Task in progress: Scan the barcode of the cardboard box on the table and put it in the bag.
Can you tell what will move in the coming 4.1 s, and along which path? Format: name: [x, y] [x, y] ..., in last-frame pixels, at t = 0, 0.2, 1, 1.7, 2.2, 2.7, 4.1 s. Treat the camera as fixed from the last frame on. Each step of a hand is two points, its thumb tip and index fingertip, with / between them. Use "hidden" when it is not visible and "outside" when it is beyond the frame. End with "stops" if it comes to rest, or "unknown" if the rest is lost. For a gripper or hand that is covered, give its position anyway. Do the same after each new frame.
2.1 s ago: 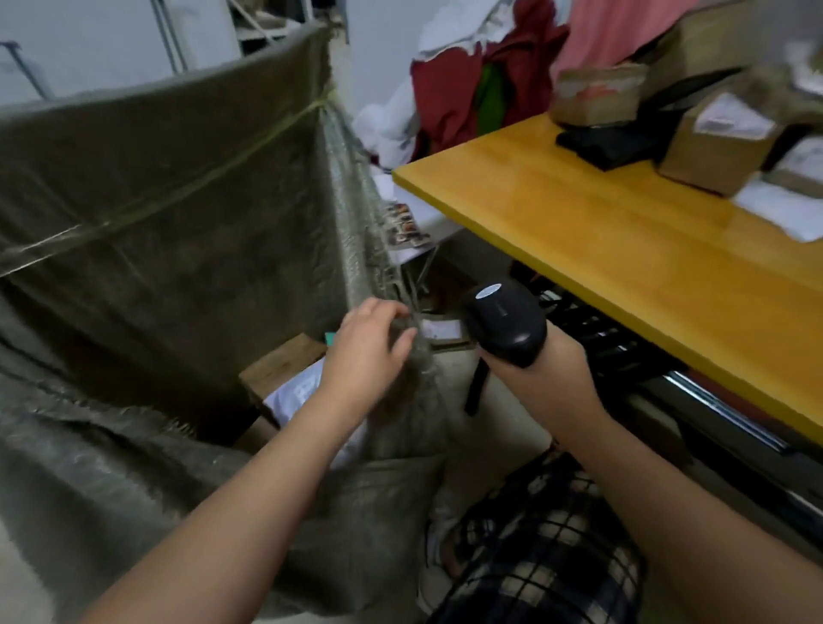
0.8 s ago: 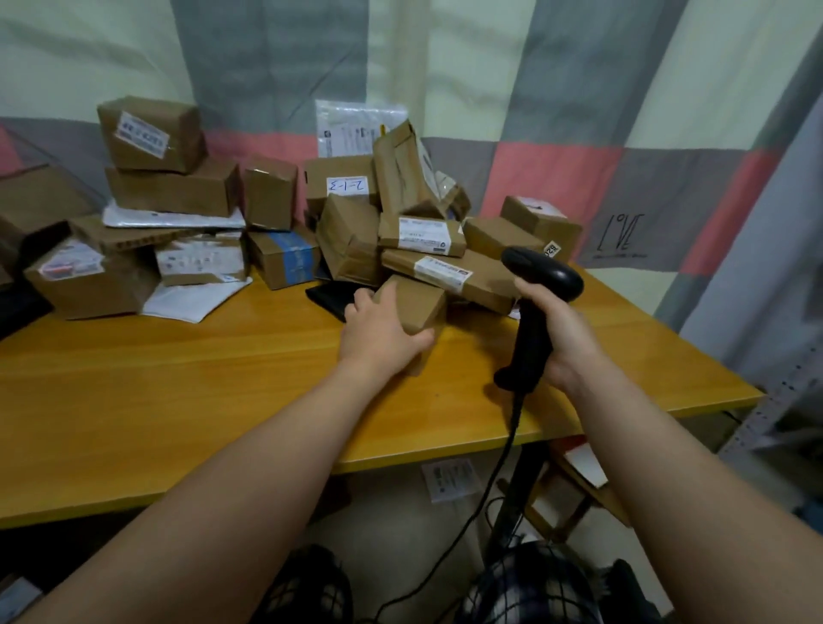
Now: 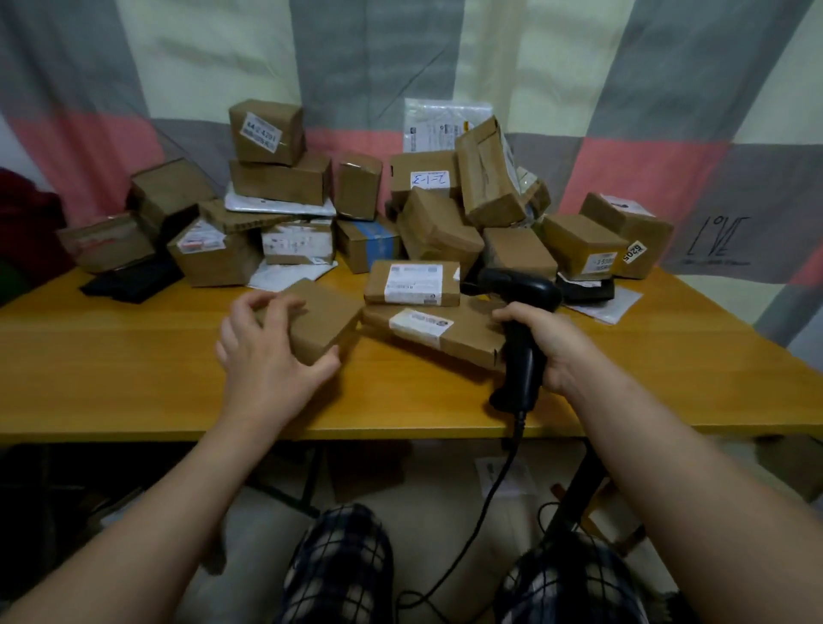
black barcode scanner: [519, 328] [483, 336] [375, 333] [370, 349] [356, 334] [355, 339] outside
cardboard box with red 4-3 marking: [312, 322] [263, 330] [289, 367] [287, 336] [281, 322] [278, 319] hidden
left hand: [335, 350]/[299, 304] [274, 338]/[232, 318] [284, 372]/[244, 311] [284, 348]/[248, 279] [284, 332]/[242, 272] [279, 324]/[240, 268] unknown
right hand: [488, 316]/[492, 321] [448, 317]/[457, 327] [337, 327]/[350, 316] [333, 335]/[343, 336] [324, 349]/[335, 339] [325, 353]/[333, 364] outside

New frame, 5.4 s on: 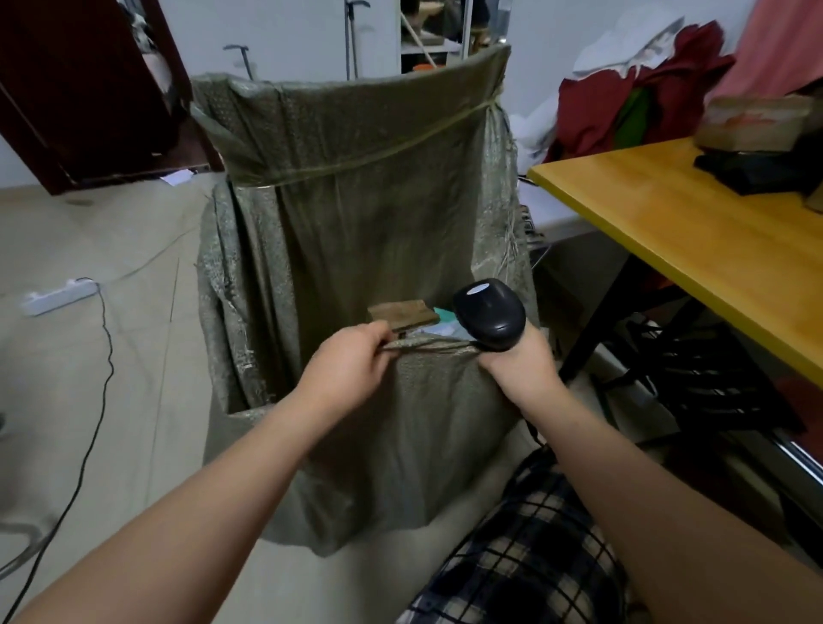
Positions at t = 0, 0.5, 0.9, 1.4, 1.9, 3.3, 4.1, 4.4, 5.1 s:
black barcode scanner: [490, 314] [675, 320] outside outside outside outside outside outside outside
large gray-green woven bag: [366, 315] outside stops
left hand: [398, 347]/[394, 349] [553, 345]/[544, 327] outside outside outside outside outside outside [672, 295]/[667, 230]
right hand: [476, 359]/[483, 325] [646, 349]/[670, 314] outside outside outside outside outside outside [773, 360]/[814, 338]

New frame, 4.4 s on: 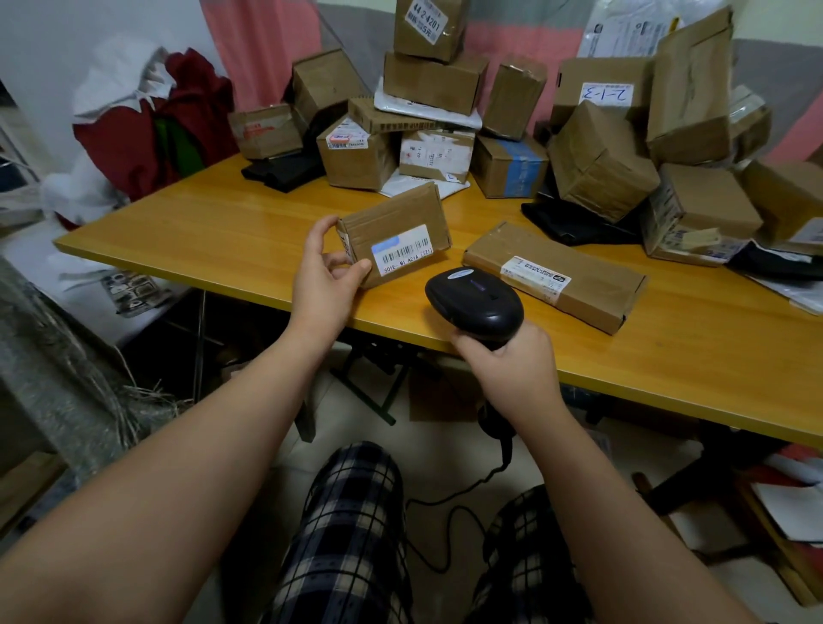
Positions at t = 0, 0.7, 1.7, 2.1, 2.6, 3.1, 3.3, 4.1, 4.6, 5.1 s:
black barcode scanner: [476, 311] [292, 313] [122, 412] [338, 327] [648, 310] [634, 301] [619, 283] [546, 241] [570, 245] [515, 295]
small flat cardboard box: [395, 235] [170, 286] hidden hidden hidden hidden hidden hidden hidden hidden
long flat cardboard box: [554, 275] [554, 275] [554, 275] [554, 275] [557, 273] [543, 248] [512, 248] [455, 233] [452, 277] [430, 221]
left hand: [366, 260]/[334, 212] [180, 341]/[107, 290] outside [236, 342]/[225, 302] [502, 276]/[477, 239] [494, 260]/[470, 194] [437, 256]/[430, 220] [418, 199]/[369, 186] [385, 257]/[367, 235] [367, 253]/[349, 237]
right hand: [454, 332]/[464, 334] [278, 353]/[286, 321] [122, 445]/[126, 417] [320, 362]/[330, 345] [602, 311]/[627, 294] [592, 300]/[614, 281] [577, 277]/[605, 256] [531, 289]/[548, 229] [531, 265]/[549, 258] [481, 305]/[496, 296]

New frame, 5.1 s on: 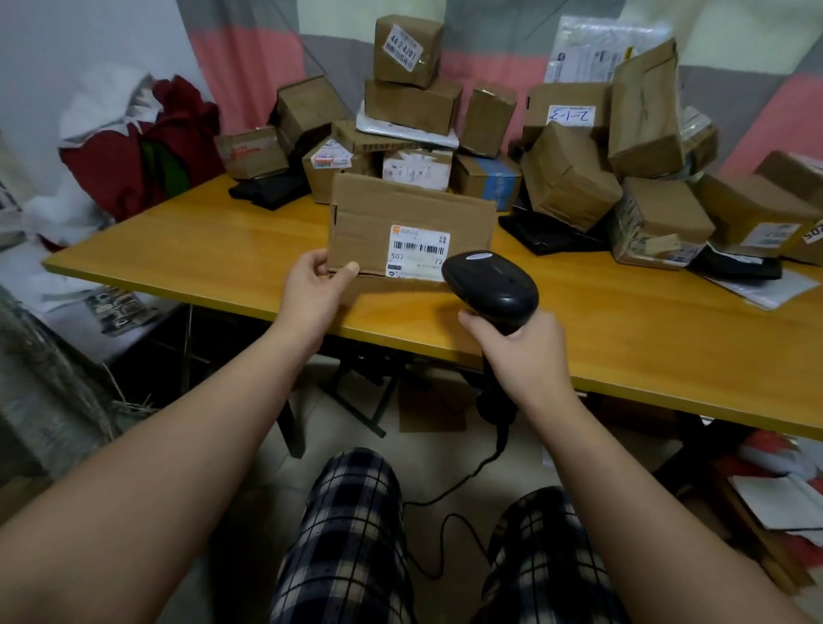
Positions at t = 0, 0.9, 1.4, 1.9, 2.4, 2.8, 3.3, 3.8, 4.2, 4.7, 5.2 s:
black barcode scanner: [491, 299] [478, 310] [151, 384] outside [82, 424] [287, 286] [667, 205] [712, 200] [670, 219] [617, 222] [563, 221]
long flat cardboard box: [410, 232] [394, 231] outside outside hidden hidden hidden hidden hidden hidden hidden
taped cardboard box with large white label: [570, 176] [570, 176] [570, 176] [570, 176] [570, 176] [570, 176] [570, 176] [557, 191] [543, 216] [481, 203] [440, 243]
left hand: [353, 264]/[335, 250] [348, 267]/[343, 264] outside outside outside [192, 331]/[180, 310] [498, 238]/[484, 215] [585, 148]/[530, 163] [546, 186]/[536, 194] [481, 201]/[451, 170] [420, 215]/[414, 196]
right hand: [461, 308]/[474, 300] [448, 324]/[457, 315] [144, 434]/[131, 382] outside [66, 461]/[89, 438] [257, 314]/[277, 308] [626, 196]/[628, 215] [697, 173]/[694, 192] [649, 199]/[649, 201] [576, 201]/[582, 210] [532, 211]/[541, 195]

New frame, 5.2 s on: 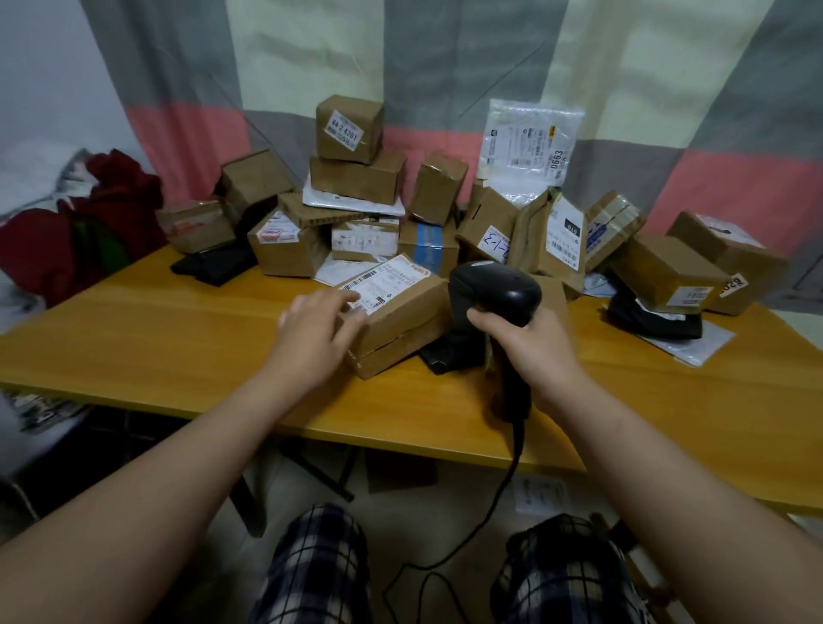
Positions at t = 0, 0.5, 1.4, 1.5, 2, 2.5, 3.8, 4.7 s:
black barcode scanner: [499, 315] [449, 307] [436, 330] [437, 333] [433, 337] [185, 396] [118, 513] [83, 482]
taped cardboard box with large white label: [392, 313] [368, 299] [365, 296] [365, 296] [366, 300] outside outside outside
left hand: [363, 309]/[357, 287] [354, 319]/[312, 283] [349, 258]/[351, 226] [350, 257]/[351, 226] [362, 292]/[352, 252] [0, 481]/outside outside outside
right hand: [469, 308]/[477, 289] [414, 293]/[424, 290] [408, 342]/[420, 338] [409, 347]/[421, 340] [403, 351]/[414, 344] [166, 444]/[173, 434] [82, 572]/[123, 510] [68, 523]/[78, 471]

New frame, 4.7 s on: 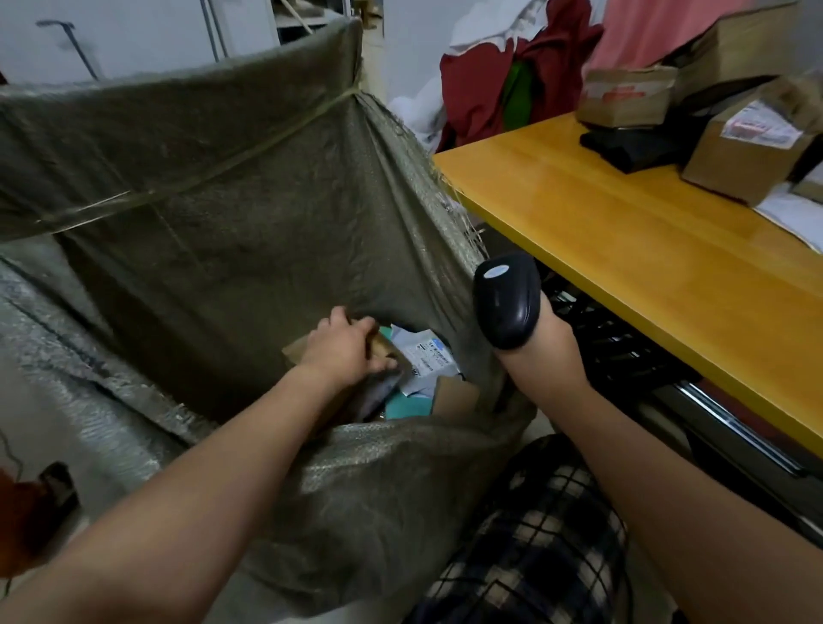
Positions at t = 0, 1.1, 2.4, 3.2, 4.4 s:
black barcode scanner: [507, 300] outside outside outside outside
left hand: [395, 358]/[373, 321] outside outside outside outside
right hand: [488, 325]/[503, 288] outside outside outside outside

